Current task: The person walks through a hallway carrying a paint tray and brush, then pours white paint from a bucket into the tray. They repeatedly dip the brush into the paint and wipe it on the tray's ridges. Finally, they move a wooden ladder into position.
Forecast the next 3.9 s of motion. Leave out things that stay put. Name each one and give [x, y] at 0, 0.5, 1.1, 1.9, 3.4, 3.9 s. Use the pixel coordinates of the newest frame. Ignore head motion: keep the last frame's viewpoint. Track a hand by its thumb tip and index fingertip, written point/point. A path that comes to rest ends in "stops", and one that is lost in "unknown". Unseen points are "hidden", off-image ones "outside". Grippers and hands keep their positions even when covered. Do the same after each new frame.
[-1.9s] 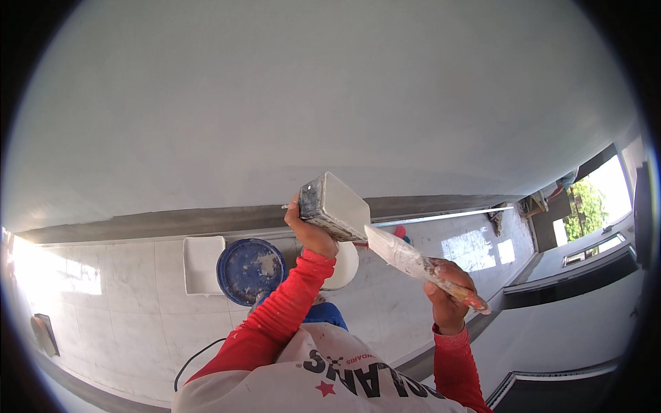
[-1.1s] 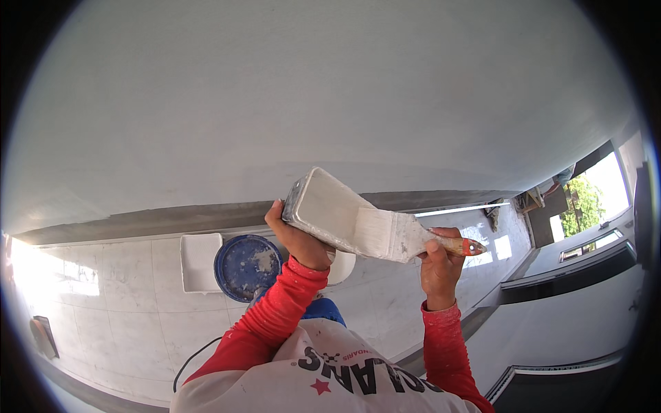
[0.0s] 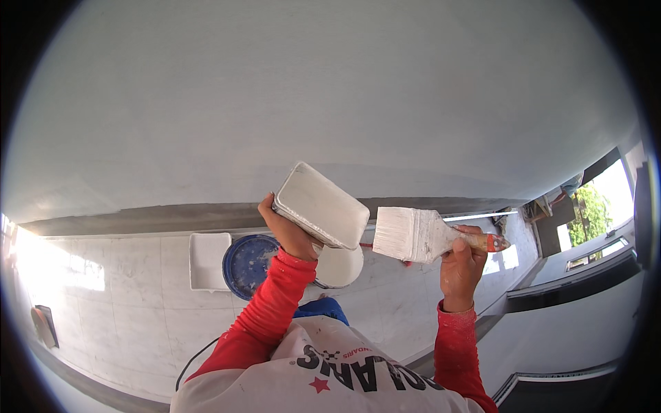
wide paintbrush with orange handle: [436, 236] [436, 228] [413, 222] [382, 220] [385, 241] [383, 280]
cigarette: hidden hidden hidden [263, 185] [265, 200] hidden
left hand: [269, 197]/[290, 183] [260, 198]/[288, 182] [271, 198]/[281, 188] [275, 202]/[294, 179] [277, 208]/[293, 180] [261, 205]/[282, 184]
right hand: [460, 239]/[460, 229] [459, 229]/[455, 227] [416, 238]/[423, 220] [391, 221]/[396, 208] [409, 250]/[410, 250] [388, 298]/[398, 292]

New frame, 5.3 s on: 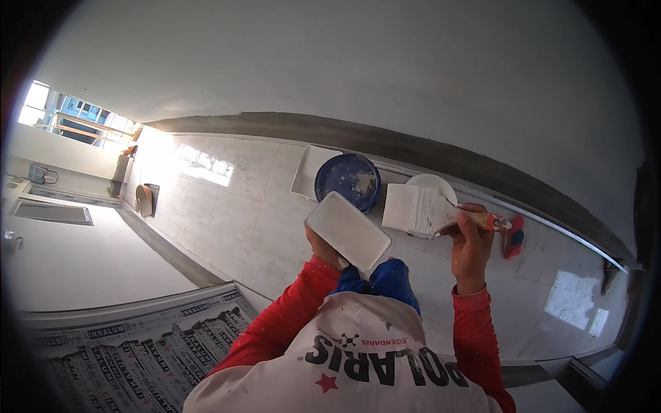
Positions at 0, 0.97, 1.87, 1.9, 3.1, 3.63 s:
small rectangular paint tray: [348, 231] [299, 206] [256, 187] [256, 186] [273, 190] [312, 174]
wide paintbrush with orange handle: [442, 212] [274, 169] [241, 168] [239, 167] [255, 164] [295, 143]
paint-splattered blue bucket lid: [348, 183] [348, 183] [349, 191] [349, 192] [425, 208] [431, 213]
left hand: [309, 215]/[331, 203] [275, 186]/[296, 178] [247, 170]/[262, 168] [246, 169]/[261, 167] [264, 167]/[282, 168] [303, 148]/[325, 154]
right hand: [464, 214]/[465, 204] [270, 177]/[281, 160] [367, 215]/[378, 221] [366, 212]/[379, 219] [421, 240]/[421, 242] [420, 249]/[422, 256]

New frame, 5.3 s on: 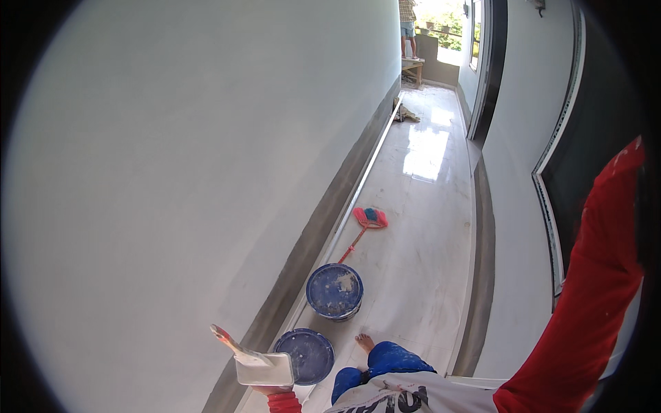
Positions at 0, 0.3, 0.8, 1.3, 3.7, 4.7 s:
small rectangular paint tray: [264, 370] [270, 377] [283, 381] outside hidden hidden
wide paintbrush with orange handle: [240, 349] [246, 355] [250, 362] outside hidden hidden
left hand: [244, 372]/[248, 355] [252, 379]/[248, 363] [261, 388]/[258, 371] outside unknown
right hand: [532, 25]/outside [464, 159]/[462, 116] [449, 207]/[445, 168] [407, 287]/[393, 254] unknown

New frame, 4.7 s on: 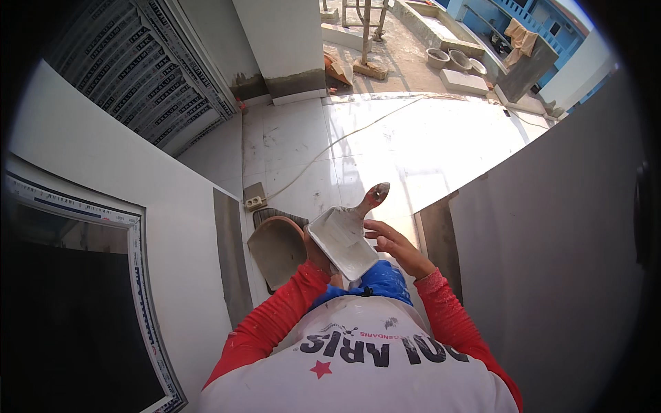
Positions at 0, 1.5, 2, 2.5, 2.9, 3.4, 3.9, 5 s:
small rectangular paint tray: [342, 244] [446, 74] [501, 109] [529, 135] [546, 153] [561, 158] [564, 165] [583, 167]
wide paintbrush with orange handle: [353, 216] [464, 76] [512, 115] [537, 141] [553, 159] [567, 163] [569, 169] [586, 171]
cigarette: hidden hidden [491, 26] [533, 27] [559, 70] [548, 126] [562, 130] [603, 121]
left hand: [309, 221]/[338, 211] [442, 62]/[446, 71] [484, 18]/[490, 28] [524, 19]/[539, 28] [549, 59]/[554, 70] [540, 109]/[533, 111] [552, 116]/[548, 115] [600, 110]/[602, 118]
right hand: [380, 239]/[366, 223] [457, 69]/[453, 72] [508, 108]/[505, 112] [524, 145]/[519, 147] [551, 153]/[547, 157] [566, 159]/[564, 164] [569, 166]/[565, 170] [585, 168]/[584, 171]

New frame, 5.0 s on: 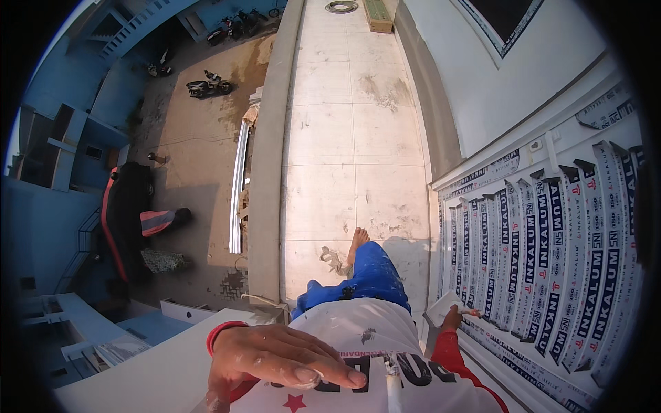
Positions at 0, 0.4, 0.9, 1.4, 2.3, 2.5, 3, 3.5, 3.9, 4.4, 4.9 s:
small rectangular paint tray: [443, 309] [447, 128] [446, 125] [404, 23] [390, 13] [389, 1] outside outside outside outside outside
wide paintbrush with orange handle: [461, 311] [468, 126] [462, 122] [416, 19] [400, 12] outside outside outside outside outside outside
cigarette: [393, 385] outside outside hidden hidden hidden hidden hidden hidden hidden hidden
left hand: outside/[322, 372] [262, 2]/outside outside [273, 88]/[264, 90] outside [304, 7]/[304, 9] outside outside outside outside outside
right hand: [453, 305]/[451, 308] [456, 122]/[454, 123] [450, 117]/[450, 124] [407, 17]/[410, 21] [394, 9]/[397, 15] outside/[395, 3] outside outside outside outside outside

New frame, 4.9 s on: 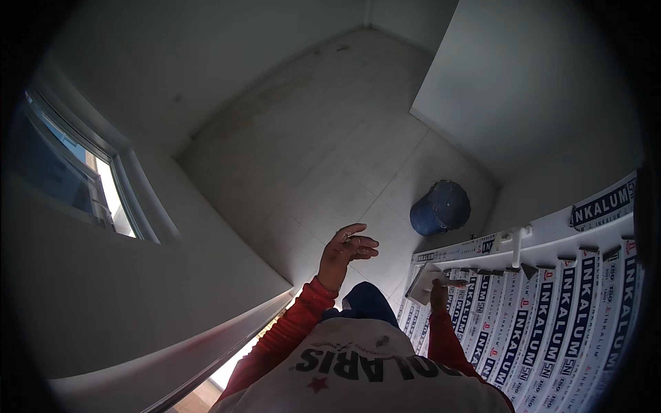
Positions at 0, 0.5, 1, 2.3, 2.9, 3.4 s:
small rectangular paint tray: [426, 284] [435, 231] [438, 169] [367, 50] [360, 89] [363, 87]
wide paintbrush with orange handle: [445, 283] [453, 232] [455, 169] [368, 41] [351, 80] [356, 77]
cigarette: hidden [437, 82] [434, 21] [398, 153] [435, 172] [462, 187]
left hand: [357, 238]/[366, 226] [369, 91]/[470, 82] [407, 18]/[441, 7] [389, 143]/[393, 154] [440, 149]/[442, 155] [452, 183]/[454, 189]
right hand: [435, 279]/[433, 278] [443, 224]/[441, 231] [445, 163]/[443, 169] [365, 44]/[363, 47] [356, 83]/[352, 89] [360, 82]/[355, 87]

